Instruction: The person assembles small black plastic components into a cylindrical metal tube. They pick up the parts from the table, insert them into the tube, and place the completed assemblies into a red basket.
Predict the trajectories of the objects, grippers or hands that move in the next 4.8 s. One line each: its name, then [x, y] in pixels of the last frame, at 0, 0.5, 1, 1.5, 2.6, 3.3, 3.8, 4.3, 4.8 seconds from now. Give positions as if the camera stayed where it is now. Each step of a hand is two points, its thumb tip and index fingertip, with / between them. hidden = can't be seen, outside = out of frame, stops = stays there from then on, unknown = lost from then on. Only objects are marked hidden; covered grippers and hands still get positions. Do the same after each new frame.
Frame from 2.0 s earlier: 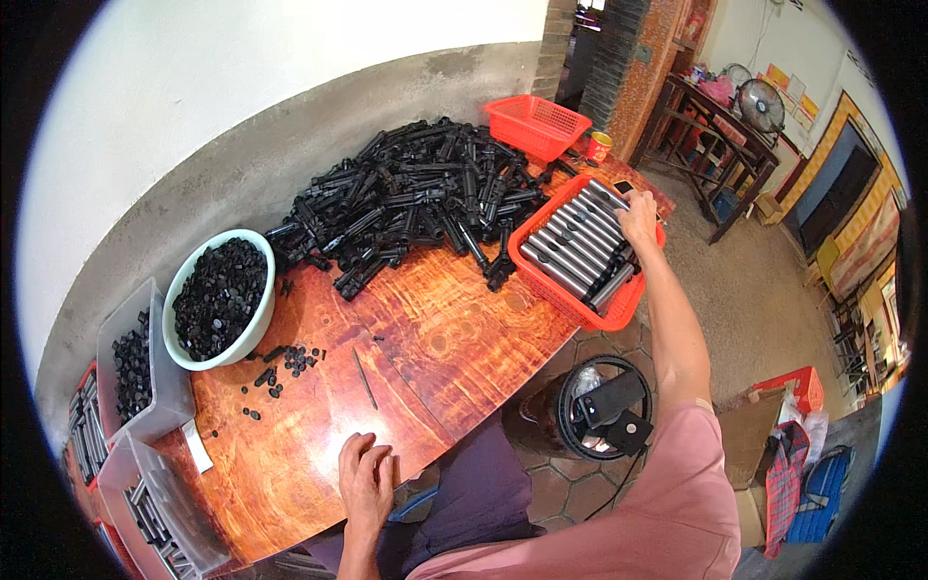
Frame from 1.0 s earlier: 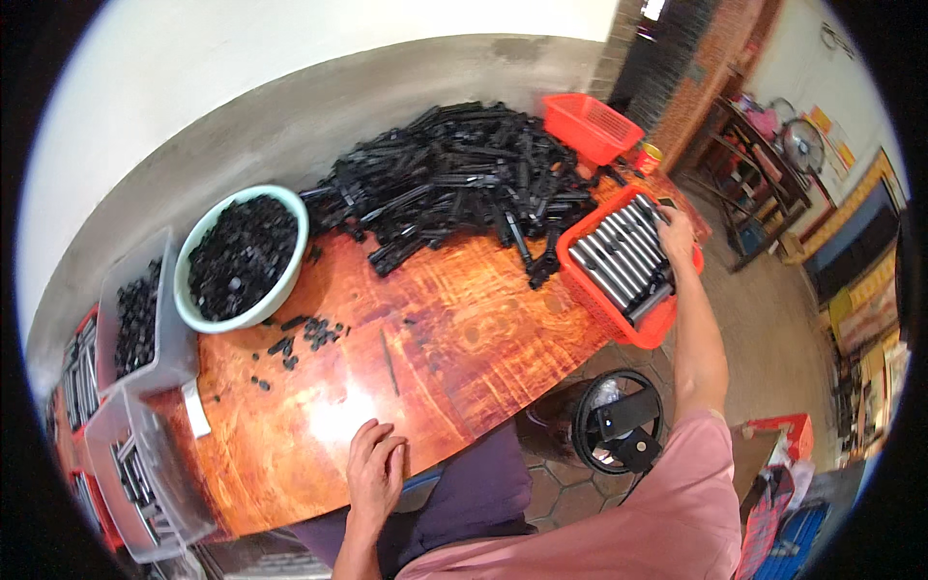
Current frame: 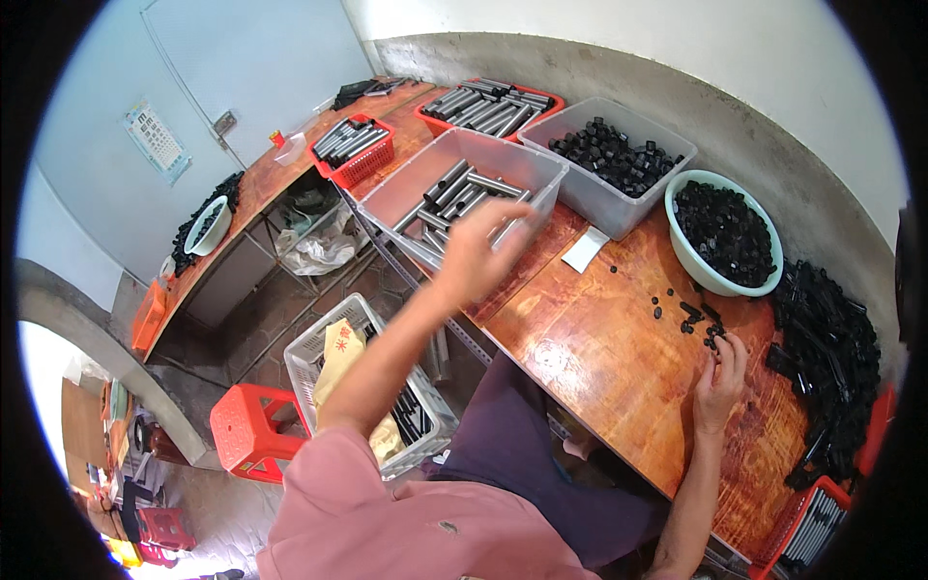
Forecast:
metal tube with oval side hole: hidden hidden [579, 223] [694, 345] [675, 328] [678, 331] [676, 328] [678, 327] [664, 306]
long black plastic insert: hidden hidden hidden hidden [782, 360] [801, 370] [707, 368] [687, 373] [667, 398]
left hand: [524, 231]/[530, 210] [474, 196]/[487, 183] [569, 239]/[583, 211] [683, 318]/[687, 281] [676, 299]/[697, 306] [680, 303]/[699, 311] [692, 321]/[698, 312] [691, 320]/[700, 310] [658, 279]/[678, 286]
right hand: [715, 359]/[719, 340] [712, 366]/[719, 350] [701, 367]/[709, 351] [693, 362]/[705, 347] [789, 365]/[801, 361] [812, 375]/[820, 371] [711, 408]/[727, 395] [692, 399]/[687, 388] [657, 419]/[670, 411]

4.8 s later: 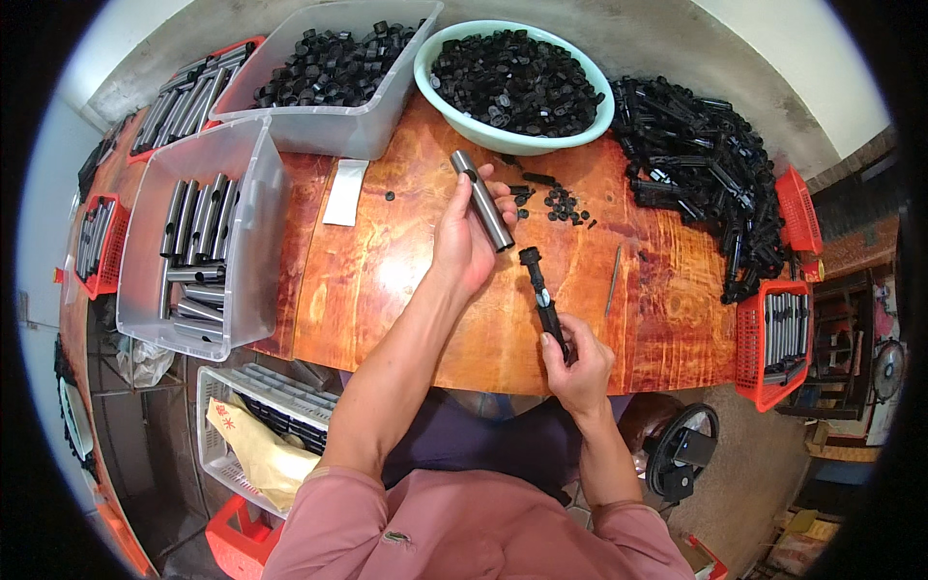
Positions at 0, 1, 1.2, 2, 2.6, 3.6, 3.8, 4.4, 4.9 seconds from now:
metal tube with oval side hole: [483, 202] [485, 198] [496, 206] [561, 179] [605, 204] [603, 212] [604, 212] [600, 211] [579, 184]
long black plastic insert: [545, 304] [525, 301] [527, 299] [563, 282] [553, 289] [545, 292] [545, 292] [543, 293] [544, 280]
left hand: [459, 175]/[490, 169] [466, 173]/[495, 163] [479, 180]/[507, 170] [571, 270]/[579, 225] [575, 264]/[587, 260] [568, 263]/[581, 268] [568, 261]/[579, 270] [563, 263]/[578, 262] [561, 245]/[567, 237]
right hand: [548, 333]/[557, 317] [525, 325]/[533, 310] [525, 318]/[534, 304] [551, 301]/[566, 287] [603, 216]/[586, 207] [599, 224]/[587, 223] [599, 224]/[588, 222] [595, 224]/[584, 221] [579, 244]/[579, 217]

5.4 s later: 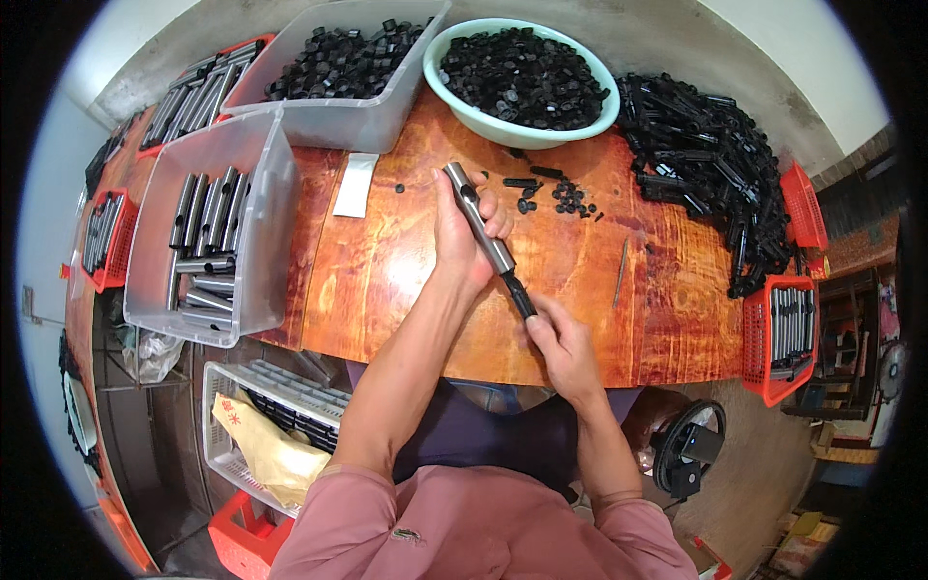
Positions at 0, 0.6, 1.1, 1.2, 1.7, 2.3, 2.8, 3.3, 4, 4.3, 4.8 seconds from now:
metal tube with oval side hole: [480, 219] [509, 230] [494, 231] [495, 231] [493, 235] [495, 236] [496, 236] [500, 233] [472, 243] [483, 255] [510, 281]
long black plastic insert: [519, 296] [539, 313] [532, 311] [533, 312] [530, 311] [532, 313] [534, 314] [539, 314] [523, 322] [532, 333] [540, 339]
left hand: [434, 172]/[482, 179] [469, 185]/[510, 202] [470, 176]/[489, 190] [463, 176]/[491, 191] [460, 176]/[490, 195] [460, 177]/[493, 194] [459, 179]/[493, 195] [455, 179]/[493, 197] [437, 190]/[479, 203] [444, 204]/[483, 215] [476, 231]/[505, 233]
right hand: [535, 323]/[532, 303] [598, 299]/[600, 256] [534, 294]/[527, 276] [535, 294]/[525, 277] [529, 291]/[511, 303] [531, 294]/[512, 306] [537, 295]/[516, 299] [604, 307]/[603, 262] [644, 347]/[640, 279] [636, 342]/[631, 284] [574, 329]/[577, 311]

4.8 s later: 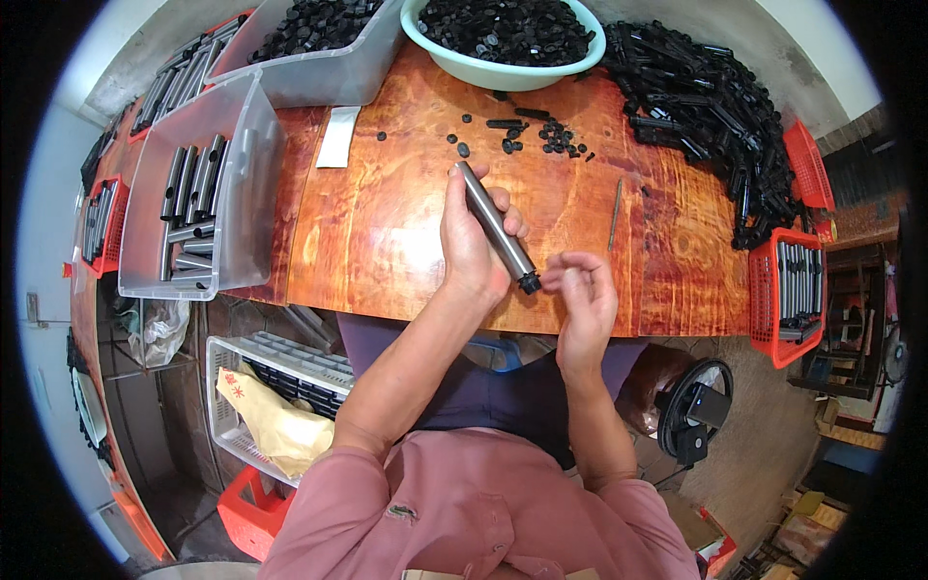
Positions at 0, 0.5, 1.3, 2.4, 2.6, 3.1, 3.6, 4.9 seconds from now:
metal tube with oval side hole: [494, 222] [492, 219] [492, 227] [487, 241] [487, 239] [488, 241] [498, 248] [507, 264]
long black plastic insert: [529, 283] [530, 280] [529, 291] [525, 300] [526, 299] [526, 302] [531, 310] [540, 334]
left hand: [455, 171]/[486, 173] [448, 171]/[482, 168] [447, 178]/[482, 173] [448, 188]/[481, 189] [448, 189]/[481, 187] [449, 190]/[482, 190] [459, 195]/[493, 195] [466, 219]/[508, 203]
right hand: [564, 271]/[568, 253] [525, 292]/[546, 278] [522, 300]/[544, 290] [518, 310]/[541, 298] [518, 310]/[541, 298] [517, 311]/[539, 299] [585, 267]/[567, 252] [602, 251]/[559, 240]

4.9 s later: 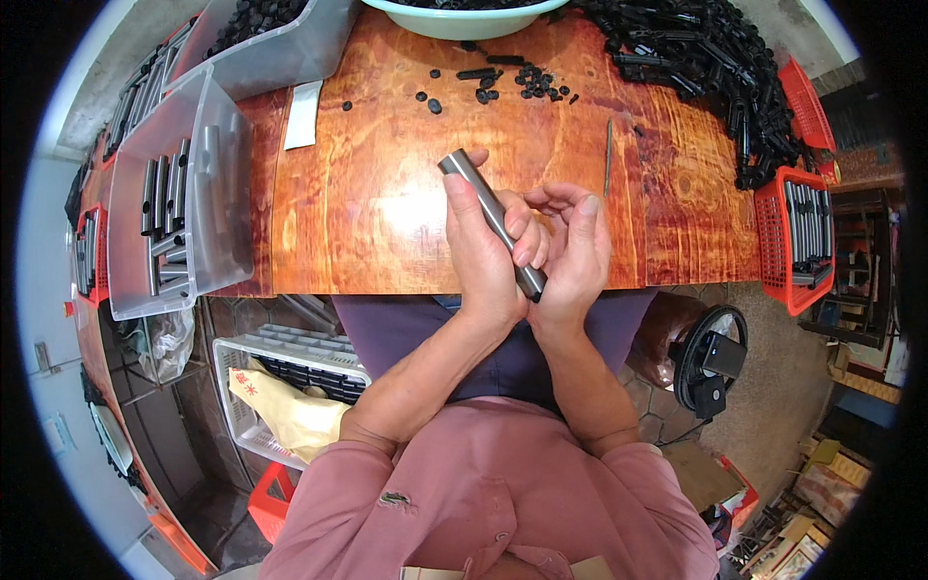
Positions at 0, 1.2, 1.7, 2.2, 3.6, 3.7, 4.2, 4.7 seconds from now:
metal tube with oval side hole: [493, 220] [487, 182] [496, 188] [498, 192] stops
long black plastic insert: [538, 294] [503, 250] [507, 255] [507, 258] [504, 266] [504, 267] [499, 266] [495, 265]
thin metal rod tool: [608, 157] [608, 157] [608, 157] [606, 156] [546, 204] [544, 205] [549, 204] [564, 195]
left hand: [441, 177]/[487, 154] [458, 147]/[495, 143] [472, 155]/[503, 147] [483, 159]/[510, 151] [503, 179]/[517, 169] [504, 176]/[517, 169] [506, 175]/[520, 173] [500, 172]/[518, 155]
right hand: [597, 196]/[548, 189] [550, 479]/[546, 494] [500, 459]/[485, 457] [609, 164]/[625, 167] [548, 212]/[553, 199] [546, 212]/[551, 201] [554, 210]/[557, 200] [587, 201]/[574, 193]

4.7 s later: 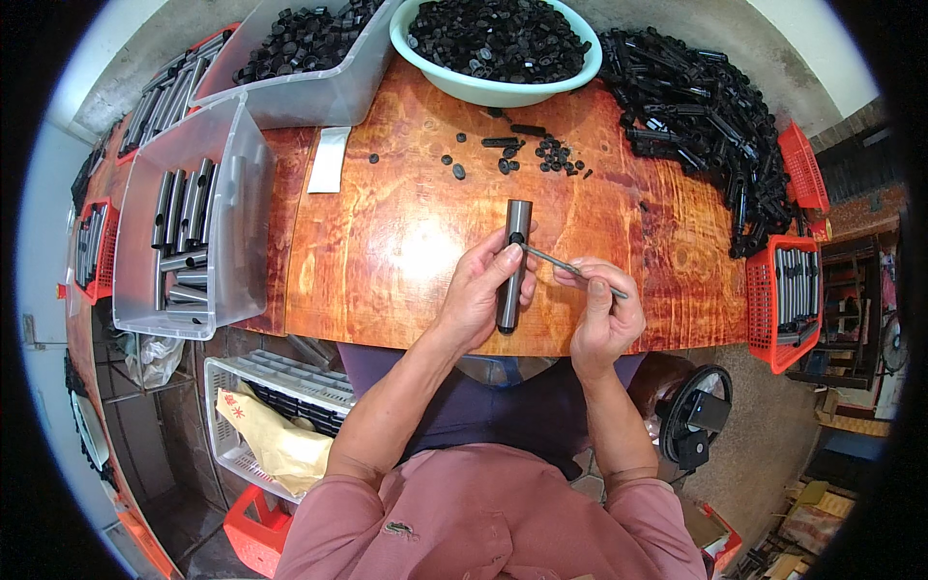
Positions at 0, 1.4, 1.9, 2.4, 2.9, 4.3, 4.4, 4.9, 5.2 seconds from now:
metal tube with oval side hole: [512, 265] [523, 208] [515, 223] [509, 213] [526, 165] [510, 173] [492, 186] [504, 185] [515, 188]
thin metal rod tool: [574, 271] [617, 208] [604, 215] stops
small black plastic cap: hidden hidden hidden hidden hidden [359, 53] [436, 114] [471, 141] [483, 142]
left hand: [518, 245]/[534, 227] [558, 218]/[541, 221] [549, 216]/[525, 237] [538, 205]/[522, 222] [488, 132]/[457, 89] [346, 45]/[356, 28] [419, 104]/[422, 90] [460, 152]/[458, 138] [462, 146]/[473, 140]
right hand: [595, 278]/[584, 270] [612, 251]/[606, 226] [571, 228]/[569, 209] [554, 214]/[554, 197] [522, 201]/[527, 177] [509, 199]/[525, 177] [502, 207]/[513, 183] [509, 211]/[520, 187] [513, 210]/[525, 186]

